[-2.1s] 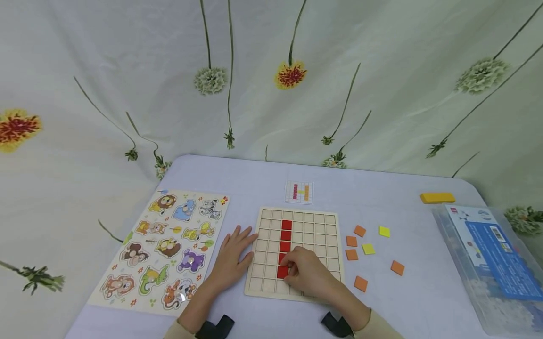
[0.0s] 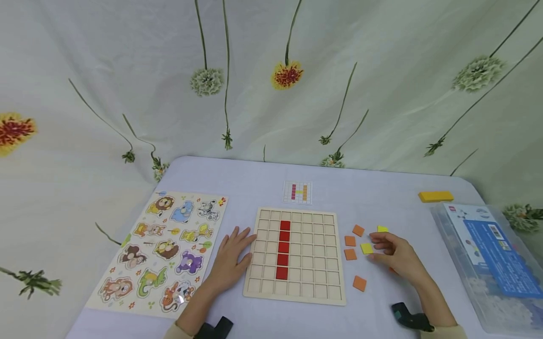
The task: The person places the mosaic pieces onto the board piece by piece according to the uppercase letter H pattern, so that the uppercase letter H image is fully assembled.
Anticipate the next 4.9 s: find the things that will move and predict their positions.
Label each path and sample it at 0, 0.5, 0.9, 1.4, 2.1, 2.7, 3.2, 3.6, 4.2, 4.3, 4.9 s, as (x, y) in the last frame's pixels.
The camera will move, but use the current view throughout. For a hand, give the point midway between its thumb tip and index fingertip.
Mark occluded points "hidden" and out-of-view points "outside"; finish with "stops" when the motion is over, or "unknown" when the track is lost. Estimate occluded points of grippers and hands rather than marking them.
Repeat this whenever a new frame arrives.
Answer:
yellow square mosaic tile: (367, 249) (367, 249) (367, 247) (367, 245) (367, 232) (339, 226) (309, 237) (299, 245) (295, 248) stops
right hand: (358, 244) (358, 246) (357, 247) (357, 246) (359, 234) (331, 228) (301, 238) (290, 246) (287, 251) (286, 250) (303, 242)

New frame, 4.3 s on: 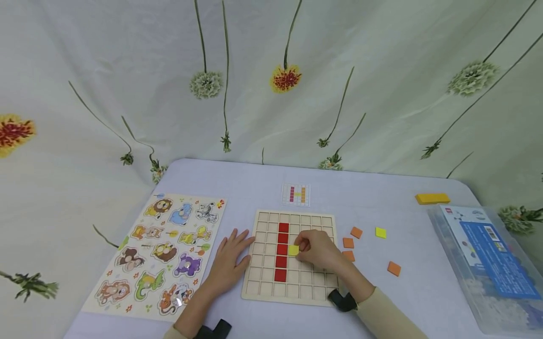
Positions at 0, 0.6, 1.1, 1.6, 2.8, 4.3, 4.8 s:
right hand: (285, 252) (302, 244) (352, 222) (378, 214) (371, 234) (379, 228) (368, 223)

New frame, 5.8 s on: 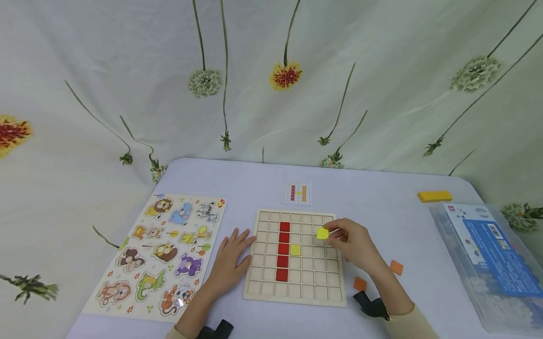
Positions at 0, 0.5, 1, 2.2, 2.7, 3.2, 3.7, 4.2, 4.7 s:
yellow square mosaic tile: (322, 234) (309, 247) stops
right hand: (314, 234) (299, 247) (297, 251) (359, 248) (356, 261) (350, 275) (348, 283) (349, 282) (351, 279)

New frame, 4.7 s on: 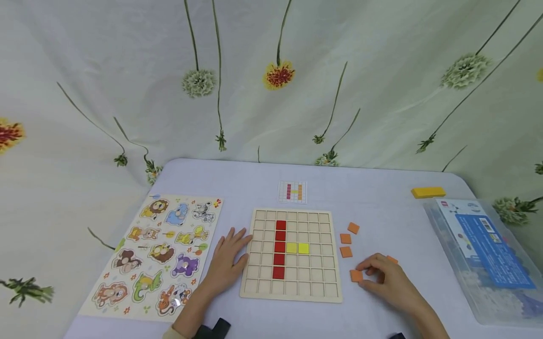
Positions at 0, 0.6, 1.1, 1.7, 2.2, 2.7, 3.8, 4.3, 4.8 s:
orange square mosaic tile: (356, 275) (358, 246) (329, 222) (314, 226) stops
right hand: (347, 275) (351, 246) (321, 223) (305, 226) (305, 227) (318, 216) (386, 245) (380, 257) (380, 261)

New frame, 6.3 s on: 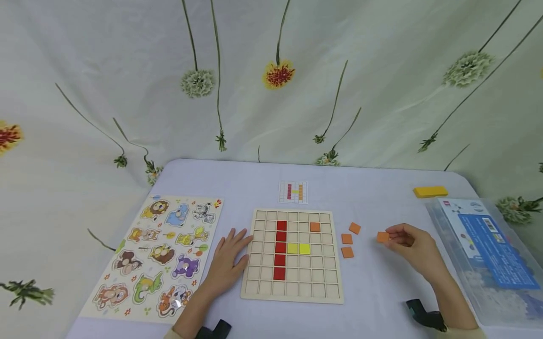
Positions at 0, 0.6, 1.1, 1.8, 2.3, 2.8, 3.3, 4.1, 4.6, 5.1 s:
orange square mosaic tile: (384, 237) (340, 226) (319, 233) (315, 238) stops
orange square mosaic tile: (347, 251) (347, 251) (347, 251) (347, 251) (347, 251) (347, 251) (347, 251) (347, 252) (349, 252) (356, 245)
right hand: (375, 237) (333, 227) (311, 234) (307, 238) (324, 229) (345, 237) (338, 249) (338, 252) (340, 252) (347, 246)

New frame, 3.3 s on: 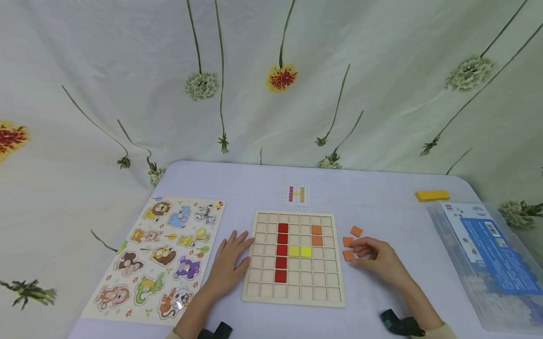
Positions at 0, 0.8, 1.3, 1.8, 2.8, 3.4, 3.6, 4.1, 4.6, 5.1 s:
orange square mosaic tile: (349, 255) (349, 255) (351, 255) (358, 248) (328, 242) (318, 251) stops
right hand: (340, 252) (340, 254) (341, 254) (349, 249) (321, 242) (310, 253) (309, 254) (313, 251) (343, 227) (346, 232)

